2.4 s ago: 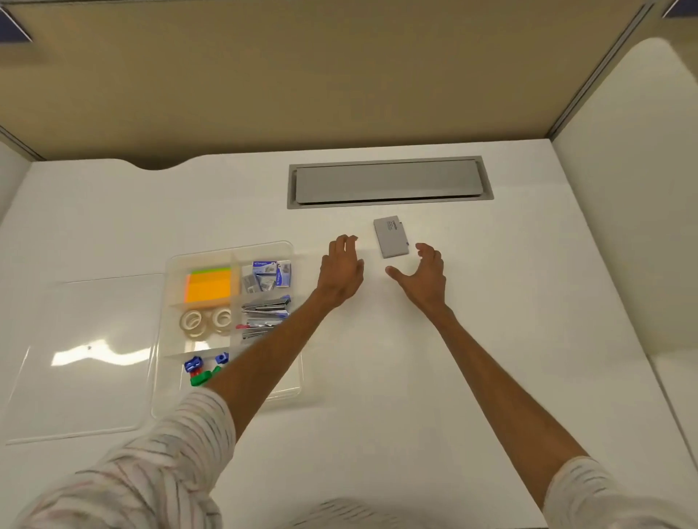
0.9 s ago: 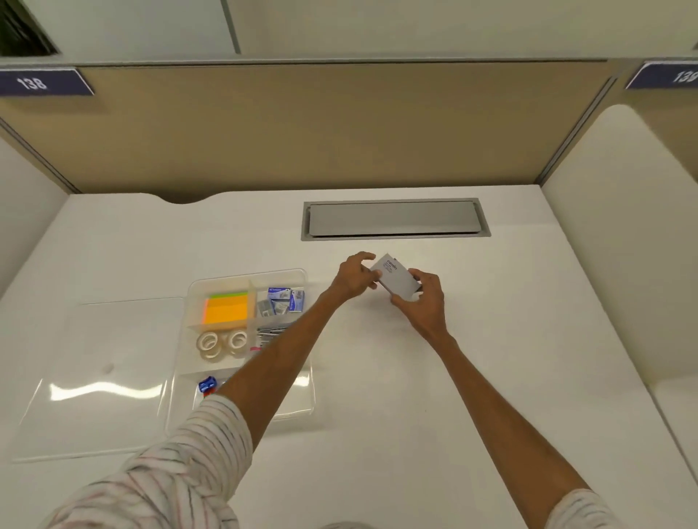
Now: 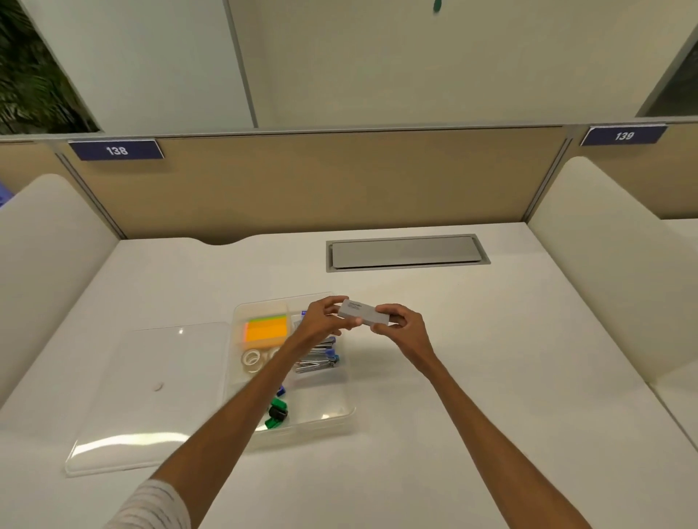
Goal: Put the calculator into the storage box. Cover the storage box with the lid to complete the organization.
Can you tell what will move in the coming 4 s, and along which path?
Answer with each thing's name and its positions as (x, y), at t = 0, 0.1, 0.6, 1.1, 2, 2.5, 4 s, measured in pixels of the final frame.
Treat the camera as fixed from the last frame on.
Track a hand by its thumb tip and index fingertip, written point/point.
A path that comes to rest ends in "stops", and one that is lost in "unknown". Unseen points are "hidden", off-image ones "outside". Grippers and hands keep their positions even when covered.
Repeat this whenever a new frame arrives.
small grey calculator: (363, 313) (358, 319) (330, 357) (316, 395) (306, 397) stops
left hand: (360, 319)/(348, 299) (355, 328)/(343, 304) (324, 368)/(316, 342) (312, 412)/(299, 376) (306, 409)/(296, 372) (287, 361)/(288, 351) (127, 398)/(124, 387)
right hand: (373, 327)/(378, 312) (367, 333)/(372, 317) (342, 377)/(346, 353) (328, 412)/(329, 381) (321, 399)/(324, 380) (315, 368)/(315, 358) (176, 378)/(181, 361)

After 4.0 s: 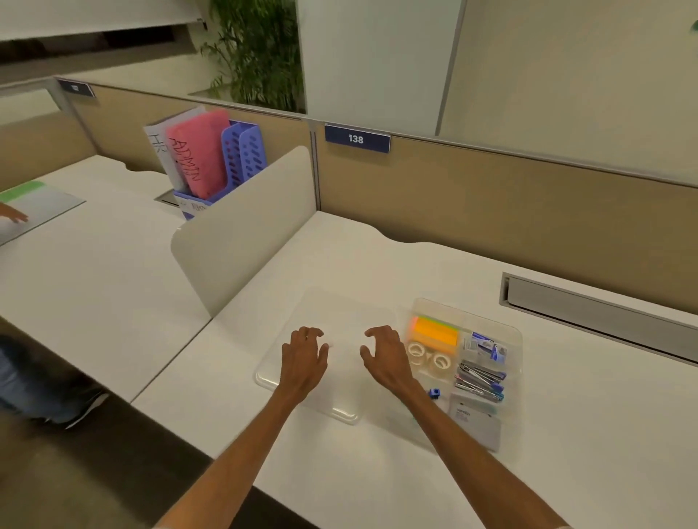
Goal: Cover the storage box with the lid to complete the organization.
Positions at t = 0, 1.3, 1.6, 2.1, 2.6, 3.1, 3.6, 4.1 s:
clear plastic lid: (330, 349) (327, 336) (358, 302) (416, 304) (420, 316) (449, 340) (458, 376) (454, 380)
left hand: (324, 345)/(321, 334) (296, 327)/(280, 318) (339, 294)/(336, 288) (417, 356)/(418, 321) (377, 344)/(355, 347) (383, 355)/(378, 344) (384, 386)/(385, 371) (385, 391)/(381, 371)
right hand: (364, 347)/(368, 334) (334, 343)/(353, 329) (358, 279)/(361, 281) (412, 308)/(413, 301) (460, 325)/(458, 316) (504, 368)/(509, 367) (531, 411)/(520, 429) (526, 416)/(519, 432)

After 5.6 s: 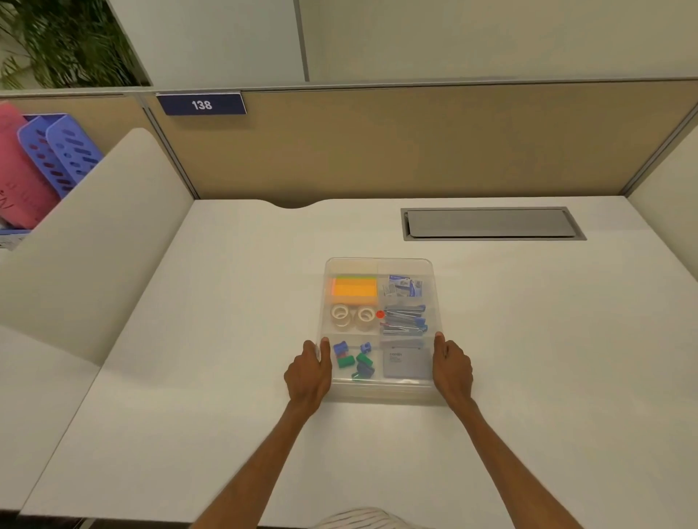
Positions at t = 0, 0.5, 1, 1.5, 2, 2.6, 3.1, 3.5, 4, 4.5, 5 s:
left hand: (323, 341)/(316, 358) (327, 298)/(319, 311) (328, 293)/(326, 314) (333, 266)/(324, 278) (339, 251)/(330, 267) (337, 256)/(328, 268) (342, 256)/(328, 266) (341, 255)/(331, 270) (335, 266)/(327, 281) (347, 290)/(331, 275) (348, 295)/(326, 274)
right hand: (441, 335)/(438, 362) (433, 319)/(439, 342) (430, 301)/(438, 322) (428, 266)/(433, 285) (425, 259)/(429, 276) (428, 259)/(432, 277) (428, 259)/(432, 282) (427, 260)/(431, 283) (428, 256)/(429, 281) (407, 280)/(423, 268) (400, 289)/(420, 269)

